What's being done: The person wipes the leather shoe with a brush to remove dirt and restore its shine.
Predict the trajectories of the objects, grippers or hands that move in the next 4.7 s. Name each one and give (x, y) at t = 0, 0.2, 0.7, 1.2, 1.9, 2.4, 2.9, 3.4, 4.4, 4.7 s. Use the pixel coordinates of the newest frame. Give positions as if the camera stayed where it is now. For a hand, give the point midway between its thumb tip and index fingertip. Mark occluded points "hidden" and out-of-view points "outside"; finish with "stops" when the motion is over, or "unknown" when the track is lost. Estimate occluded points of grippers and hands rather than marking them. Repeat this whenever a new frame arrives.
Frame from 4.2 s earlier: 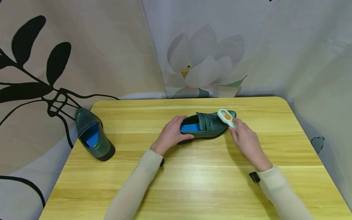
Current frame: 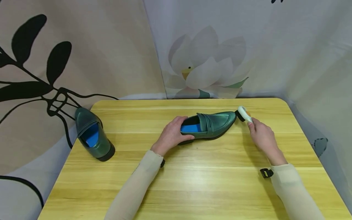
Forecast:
green leather loafer: (207, 126) (207, 126) (207, 126) (209, 128) (209, 128) (208, 116) (208, 115) (208, 119) stops
white shoe brush with orange button: (245, 116) (245, 115) (239, 110) (250, 123) (249, 117) (251, 113) (248, 113) (250, 116) (257, 115) (261, 113)
left hand: (188, 127) (188, 127) (188, 127) (188, 127) (189, 127) (187, 118) (188, 120) (187, 119) (182, 119) (185, 118)
right hand: (246, 120) (244, 119) (239, 114) (251, 127) (250, 124) (254, 118) (251, 118) (250, 119) (257, 119) (261, 117)

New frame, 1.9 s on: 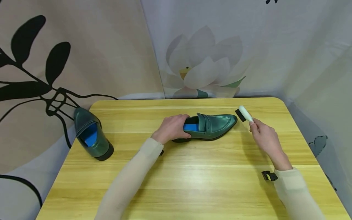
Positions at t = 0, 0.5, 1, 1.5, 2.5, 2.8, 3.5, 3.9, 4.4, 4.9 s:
green leather loafer: (207, 127) (206, 115) (205, 114) (205, 117) stops
white shoe brush with orange button: (246, 116) (248, 111) (245, 111) (247, 114) (254, 113) (258, 111) (227, 110) (249, 112) (239, 112) (241, 112)
left hand: (187, 126) (185, 117) (186, 119) (184, 118) (180, 118) (183, 118) (182, 121) stops
right hand: (247, 122) (250, 116) (247, 116) (247, 118) (254, 118) (257, 116) (229, 115) (245, 116) (237, 116) (240, 117)

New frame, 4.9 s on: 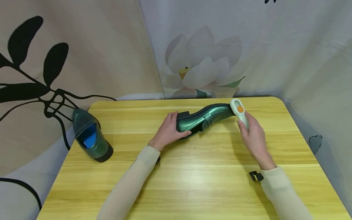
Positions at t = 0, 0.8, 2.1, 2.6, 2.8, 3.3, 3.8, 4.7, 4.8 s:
white shoe brush with orange button: (240, 112) (222, 115) (236, 111) (221, 114) (230, 114) (236, 113) (227, 113) (210, 119) (218, 117)
right hand: (240, 117) (223, 118) (234, 115) (223, 117) (230, 118) (236, 117) (229, 116) (213, 122) (219, 120)

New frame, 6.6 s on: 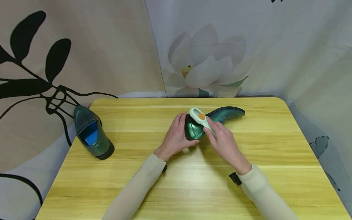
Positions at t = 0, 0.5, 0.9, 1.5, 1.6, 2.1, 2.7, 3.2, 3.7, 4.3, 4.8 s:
white shoe brush with orange button: (201, 119) (205, 118) (202, 119) (202, 125) (211, 123) (219, 119) (224, 117) (232, 114) (204, 129) (210, 126) (213, 121)
right hand: (204, 122) (206, 122) (205, 123) (206, 127) (210, 127) (217, 124) (223, 122) (231, 119) (208, 132) (212, 130) (216, 124)

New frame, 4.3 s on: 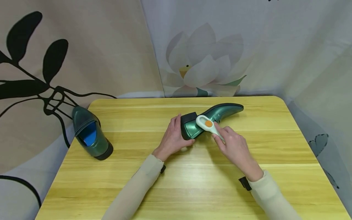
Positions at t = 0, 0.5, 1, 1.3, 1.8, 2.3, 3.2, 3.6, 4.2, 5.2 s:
green leather loafer: (210, 117) (210, 119) (209, 120) (209, 120) (208, 119) (207, 119) (207, 118) (207, 118) (207, 115) (155, 114)
white shoe brush with orange button: (208, 125) (212, 121) (213, 117) (233, 108) (242, 108) (241, 108) (252, 111) (254, 112) (252, 110) (243, 109)
left hand: (184, 127) (184, 127) (184, 128) (184, 128) (183, 128) (182, 128) (181, 128) (182, 126) (193, 117) (143, 124)
right hand: (211, 129) (214, 124) (217, 119) (231, 112) (240, 112) (240, 112) (252, 114) (254, 116) (254, 116) (245, 115)

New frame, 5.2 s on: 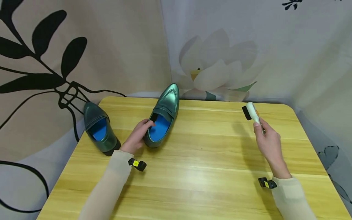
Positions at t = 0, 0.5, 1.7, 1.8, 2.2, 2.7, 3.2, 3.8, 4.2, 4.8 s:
green leather loafer: (164, 114) (156, 117) stops
green leather loafer: (101, 128) (101, 128) (101, 128) (101, 128) (101, 128) (102, 128) (103, 128) (98, 115) (107, 104) (174, 107)
white shoe brush with orange button: (253, 114) (251, 114) (246, 115) (246, 115) (246, 115) (247, 115) (248, 117) (247, 118) (249, 116) (257, 114)
left hand: (152, 123) (145, 123) (114, 108) (107, 109) (94, 114) (95, 117) (95, 118) (86, 107) (95, 95) (166, 99)
right hand: (254, 120) (253, 120) (248, 120) (248, 120) (247, 120) (248, 121) (249, 122) (249, 124) (250, 123) (257, 122)

